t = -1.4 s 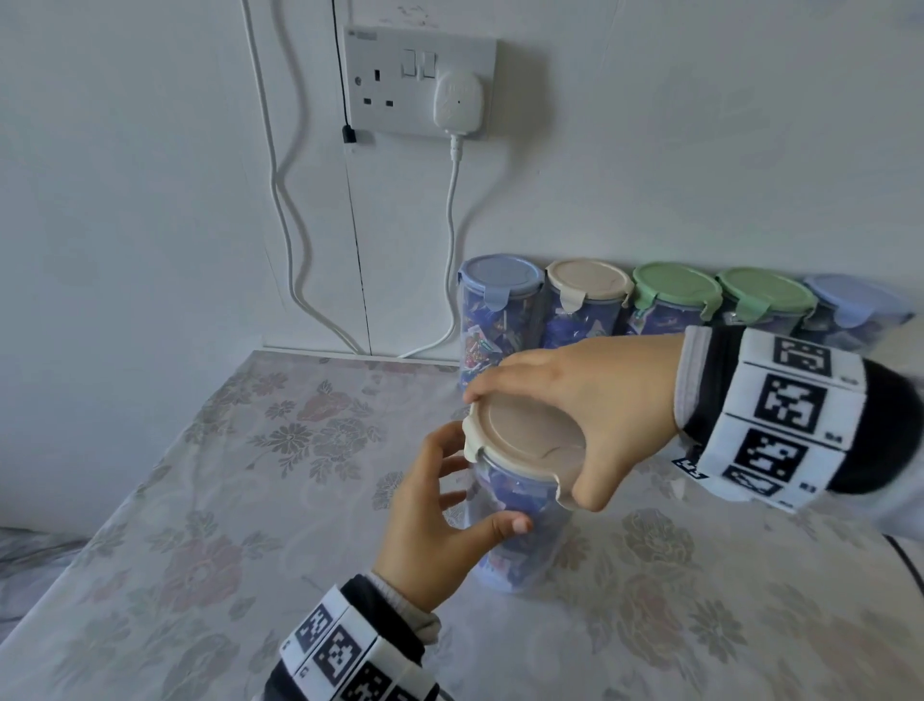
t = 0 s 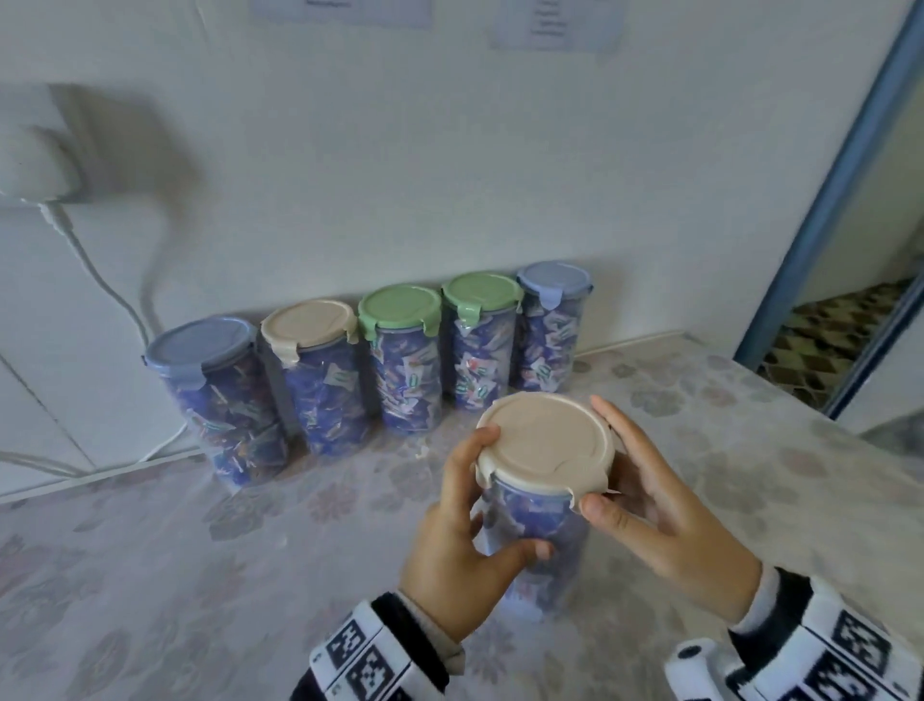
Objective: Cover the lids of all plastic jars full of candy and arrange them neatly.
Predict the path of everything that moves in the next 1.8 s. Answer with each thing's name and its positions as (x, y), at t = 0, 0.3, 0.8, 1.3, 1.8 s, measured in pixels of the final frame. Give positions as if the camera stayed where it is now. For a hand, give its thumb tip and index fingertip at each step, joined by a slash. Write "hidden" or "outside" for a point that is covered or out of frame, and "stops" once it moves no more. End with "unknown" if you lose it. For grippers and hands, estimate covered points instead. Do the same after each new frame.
plastic candy jar with beige lid: (540, 503) (668, 413) (660, 324) (632, 297) (635, 297)
left hand: (549, 545)/(509, 442) (669, 458)/(650, 377) (664, 344)/(643, 288) (633, 317)/(608, 266) (626, 318)/(607, 257)
right hand: (594, 508)/(593, 392) (712, 402)/(705, 342) (678, 292)/(681, 267) (653, 264)/(640, 246) (642, 269)/(649, 246)

